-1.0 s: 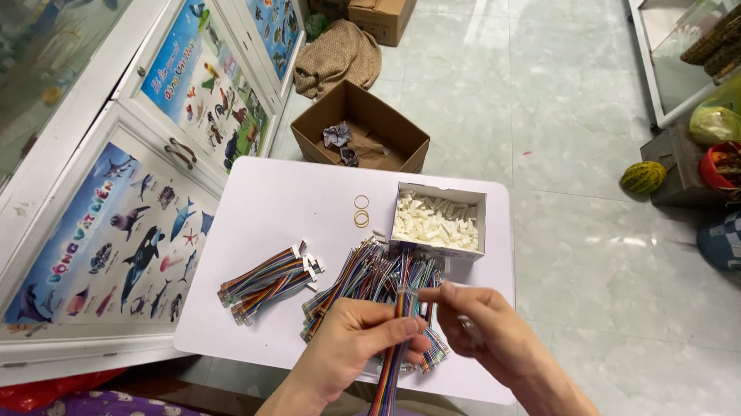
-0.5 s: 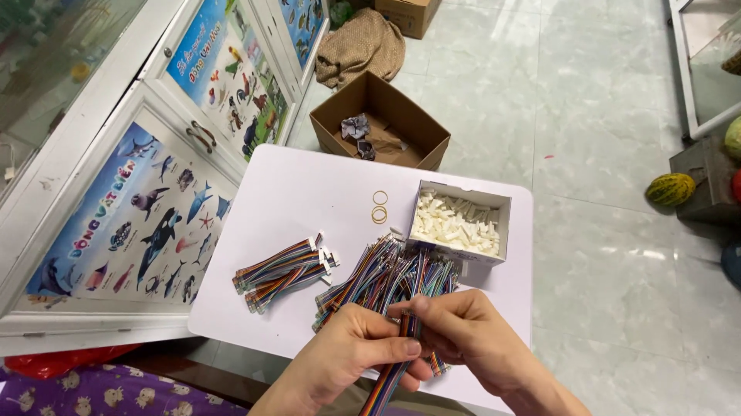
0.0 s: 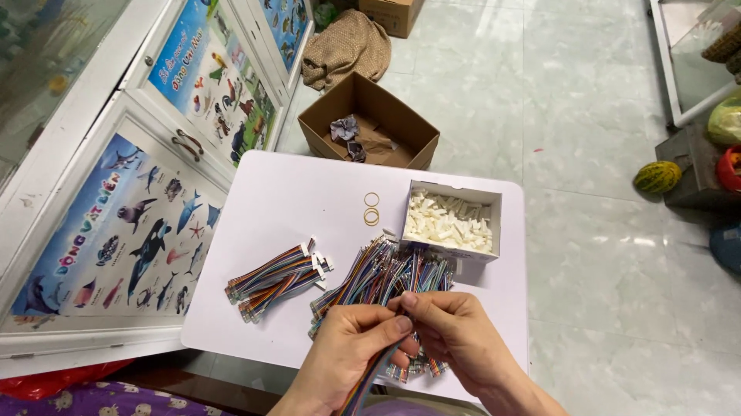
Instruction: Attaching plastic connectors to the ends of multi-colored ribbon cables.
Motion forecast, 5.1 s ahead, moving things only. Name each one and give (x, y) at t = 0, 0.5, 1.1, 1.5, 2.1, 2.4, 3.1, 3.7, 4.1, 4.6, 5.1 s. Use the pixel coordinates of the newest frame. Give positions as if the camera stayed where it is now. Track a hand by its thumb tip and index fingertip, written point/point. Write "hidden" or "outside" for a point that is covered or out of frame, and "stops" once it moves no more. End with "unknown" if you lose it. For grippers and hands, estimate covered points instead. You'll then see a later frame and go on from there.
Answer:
bunch of multi-colored ribbon cables: (373, 370) (378, 355) (371, 360) (341, 364) (336, 364) (331, 362) (325, 360) (327, 360) (329, 355) (334, 356) (338, 355)
white plastic connector: hidden hidden hidden (410, 337) (409, 334) (404, 334) (398, 333) (403, 333) (406, 330) (404, 327) (400, 323)
left hand: (403, 320)/(413, 335) (401, 338)/(409, 349) (399, 341)/(410, 345) (391, 347)/(392, 361) (386, 349)/(385, 363) (384, 348)/(384, 362) (376, 346)/(375, 362) (383, 348)/(383, 363) (385, 339)/(382, 355) (390, 344)/(386, 358) (393, 335)/(389, 348)
right hand: (414, 297)/(395, 312) (430, 318)/(415, 308) (416, 340)/(404, 339) (422, 340)/(408, 334) (421, 338)/(405, 332) (418, 339)/(404, 333) (407, 341)/(396, 336) (415, 338)/(401, 330) (418, 334)/(403, 328) (411, 335)/(403, 326) (400, 333)/(399, 328)

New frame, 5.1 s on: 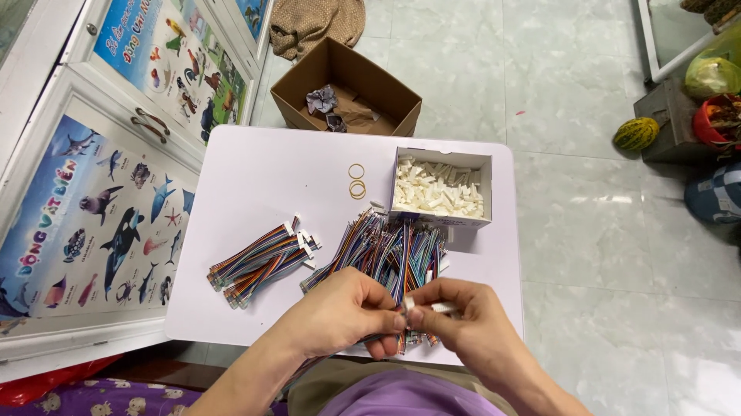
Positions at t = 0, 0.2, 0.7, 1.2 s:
left hand: (404, 317)/(400, 331) (400, 330)/(392, 343) (399, 318)/(390, 341) (379, 307)/(375, 318)
right hand: (410, 314)/(407, 309) (412, 319)/(409, 315) (405, 312)/(402, 308) (410, 299)/(404, 297)

